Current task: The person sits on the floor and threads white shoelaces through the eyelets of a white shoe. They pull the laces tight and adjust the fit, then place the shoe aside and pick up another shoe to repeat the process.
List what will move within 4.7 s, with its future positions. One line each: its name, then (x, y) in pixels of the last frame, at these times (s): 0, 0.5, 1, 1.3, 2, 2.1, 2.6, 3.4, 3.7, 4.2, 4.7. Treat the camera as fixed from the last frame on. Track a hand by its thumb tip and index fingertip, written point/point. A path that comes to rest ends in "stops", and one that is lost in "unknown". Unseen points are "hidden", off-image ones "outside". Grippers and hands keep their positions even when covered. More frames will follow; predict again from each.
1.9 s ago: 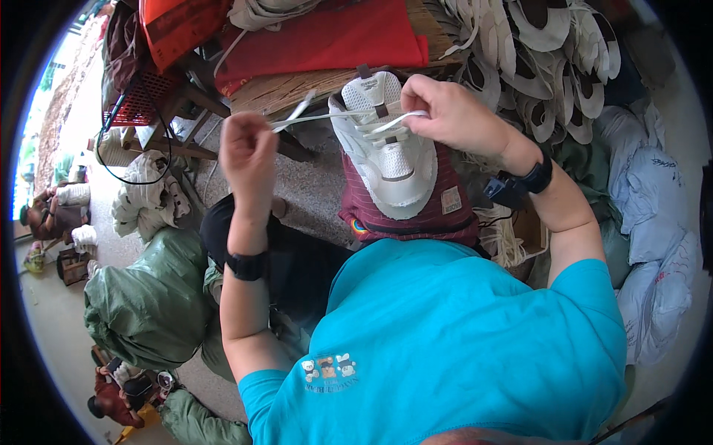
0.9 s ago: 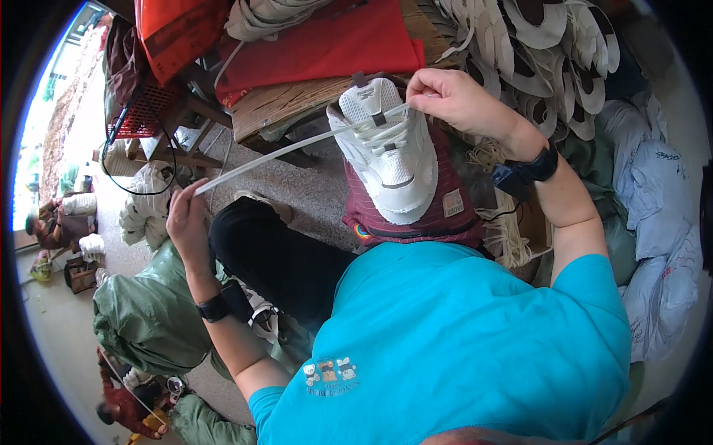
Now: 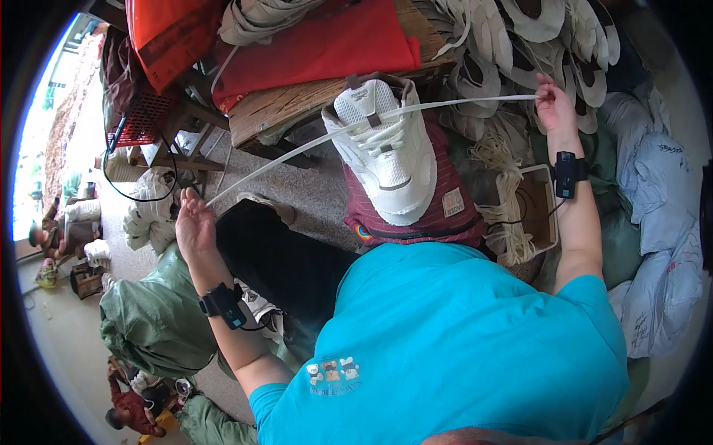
left hand: (182, 198)/(187, 187) (287, 132)/(296, 124) (337, 138)/(343, 147) (341, 141)/(343, 151) (340, 128)/(334, 115) (342, 133)/(338, 121) (347, 123)/(343, 118) (310, 69)/(322, 69) (379, 123)/(382, 107) (253, 114)/(263, 115) (279, 123)/(296, 119)
right hand: (542, 81)/(538, 74) (425, 102)/(421, 103) (423, 110)/(429, 110) (416, 112)/(422, 110) (416, 108)/(408, 94) (416, 108)/(411, 98) (401, 105)/(408, 102) (344, 50)/(339, 63) (344, 101)/(337, 105) (455, 30)/(446, 21) (420, 97)/(420, 96)

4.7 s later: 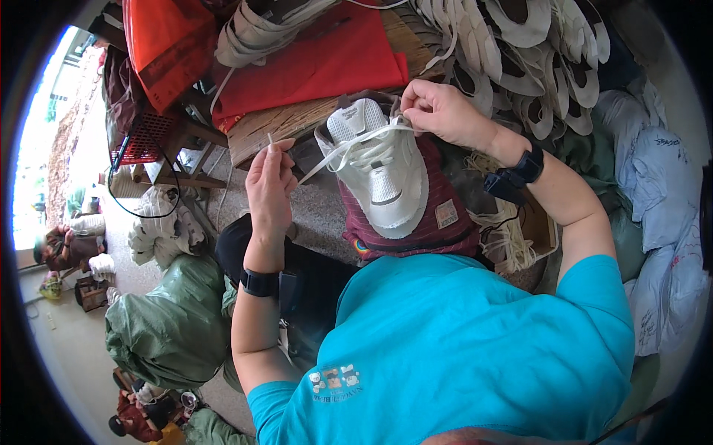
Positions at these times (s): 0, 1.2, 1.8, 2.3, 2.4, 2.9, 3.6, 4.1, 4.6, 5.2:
white shoe upper: (377, 167) (378, 168) (379, 169) (377, 169) (380, 168) (378, 167) (378, 167) (380, 167) (396, 163) outside
white shoelace: (369, 146) (370, 148) (370, 149) (367, 146) (371, 144) (371, 145) (370, 145) (375, 148) (387, 214) hidden
white bundling cord: (381, 6) (381, 6) (381, 6) (381, 6) (381, 6) (381, 6) (381, 6) (381, 6) (381, 6) (353, 6)
left hand: (272, 146)/(289, 141) (326, 147)/(321, 155) (330, 142)/(325, 138) (335, 98)/(323, 98) (344, 122)/(329, 119) (342, 175)/(333, 170) (325, 161)/(316, 154) (324, 154)/(320, 133) (330, 155)/(328, 114) (324, 13)/(324, 1)
right hand: (407, 112)/(407, 112) (407, 117)/(392, 108) (395, 114)/(405, 110) (365, 96)/(373, 92) (355, 77)/(366, 76) (368, 100)/(392, 102) (351, 64)/(351, 67) (381, 110)/(385, 99) (436, 58)/(366, 104) outside

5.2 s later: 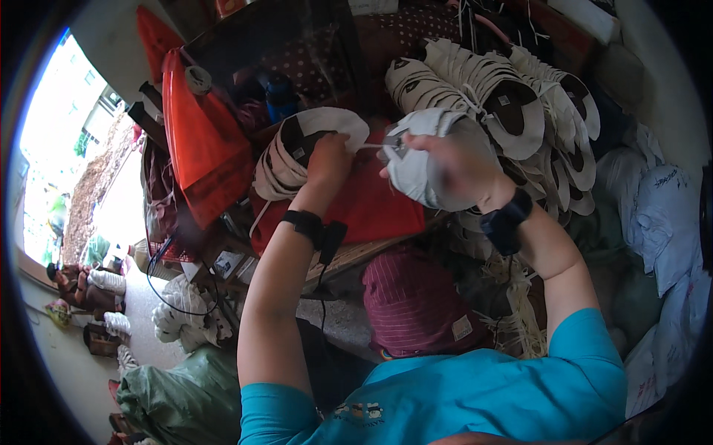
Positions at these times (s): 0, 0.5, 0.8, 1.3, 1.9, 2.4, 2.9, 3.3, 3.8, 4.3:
white shoe upper: (432, 156) (411, 171) (406, 172) (406, 179) (395, 169) (377, 101) (325, 133) (329, 149) stops
nested stack of white shoe uppers: (301, 150) (301, 150) (301, 150) (301, 150) (301, 150) (297, 156) (269, 164) (274, 173) stops
white bundling cord: (372, 146) (347, 182) (365, 196) (401, 219) (444, 263) (401, 209) (387, 218) (381, 214) (439, 131) (443, 121)
left hand: (347, 152)/(346, 138) (337, 179)/(341, 171) (368, 189)/(356, 177) (387, 192)/(366, 181) (373, 179)/(362, 178) (254, 189)/(253, 190) (263, 201)/(247, 188) (224, 289)/(224, 282) (308, 410)/(304, 410) (324, 407)/(335, 414)
right hand: (409, 139)/(388, 150) (355, 189)/(353, 192) (355, 217)/(367, 189) (422, 257)/(409, 246) (394, 222)/(399, 198) (323, 135)/(350, 132) (298, 184)/(298, 167) (328, 194)/(327, 174) (466, 113)/(462, 114) (471, 106)/(470, 106)

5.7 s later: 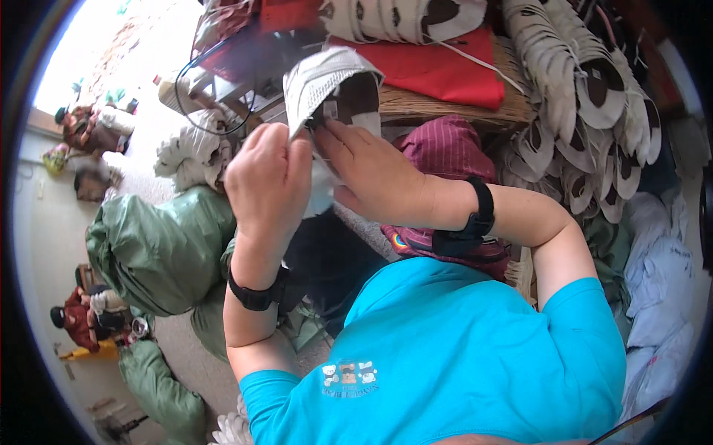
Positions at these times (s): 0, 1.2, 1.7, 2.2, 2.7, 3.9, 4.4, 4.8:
white shoe upper: (332, 106) (459, 169) (458, 185) (444, 175) (438, 174) (466, 173) stops
white shoelace: hidden hidden hidden hidden hidden (499, 181) (478, 190) (486, 154)
left hand: (296, 135)/(283, 154) (445, 156)/(417, 106) (449, 157)/(432, 118) (437, 145)/(419, 115) (434, 146)/(412, 116) (423, 200)/(419, 206) (475, 190)/(469, 204) (448, 145)/(440, 125)
right hand: (335, 186)/(320, 132) (495, 171)/(487, 160) (471, 141)/(467, 122) (533, 204)/(528, 205) (519, 261)/(517, 266) (582, 166)/(581, 173) (484, 185)/(472, 172) (495, 149)/(490, 148)

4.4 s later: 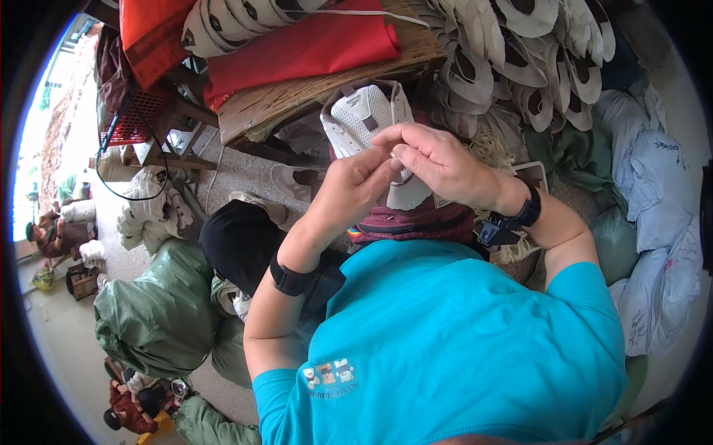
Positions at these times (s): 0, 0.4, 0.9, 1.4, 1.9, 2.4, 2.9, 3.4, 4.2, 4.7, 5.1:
white shoe upper: (370, 125) (382, 149) (384, 150) (377, 146) stops
white shoelace: (397, 161) (398, 112) (392, 72) (412, 143) (408, 147) (400, 141) (388, 149) (377, 153) (397, 144) (387, 148) (388, 148)
left hand: (393, 162)/(395, 177) (350, 122)/(333, 104) (358, 101)/(341, 87) (366, 170)/(367, 153) (372, 167)/(378, 150) (375, 164)/(372, 150) (371, 163)/(367, 155) (132, 276)/(133, 269) (358, 162)/(367, 170) (359, 162)/(367, 174) (366, 165)/(359, 168)
right hand: (398, 155)/(381, 145) (405, 104)/(400, 104) (397, 74)/(392, 76) (405, 148)/(406, 142) (395, 150)/(398, 147) (394, 147)/(398, 142) (386, 143)/(389, 143) (438, 149)/(439, 147) (561, 137)/(559, 133) (467, 93)/(458, 82) (434, 121)/(425, 131)

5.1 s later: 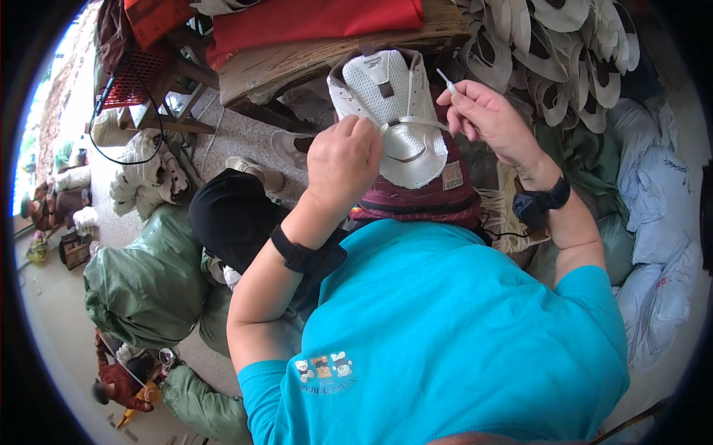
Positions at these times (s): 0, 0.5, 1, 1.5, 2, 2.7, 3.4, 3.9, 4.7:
white shoe upper: (391, 119) (391, 120) (388, 119) (393, 118) (398, 118) (394, 119) (397, 127) (381, 105) (390, 119)
white shoelace: (401, 120) (400, 122) (394, 121) (401, 119) (405, 117) (408, 116) (402, 108) (463, 126) (384, 121)
left hand: (375, 136)/(368, 139) (361, 140)/(366, 112) (372, 143)/(364, 125) (377, 105)/(368, 111) (384, 89)/(382, 89) (376, 85)/(375, 83) (369, 86)/(360, 63) (444, 167)/(464, 172) (377, 140)/(368, 146)
right hand: (454, 98)/(443, 107) (421, 117)/(424, 124) (415, 116)/(423, 113) (418, 116)/(407, 92) (420, 119)/(428, 100) (398, 51)/(393, 59) (381, 65)/(371, 65) unknown

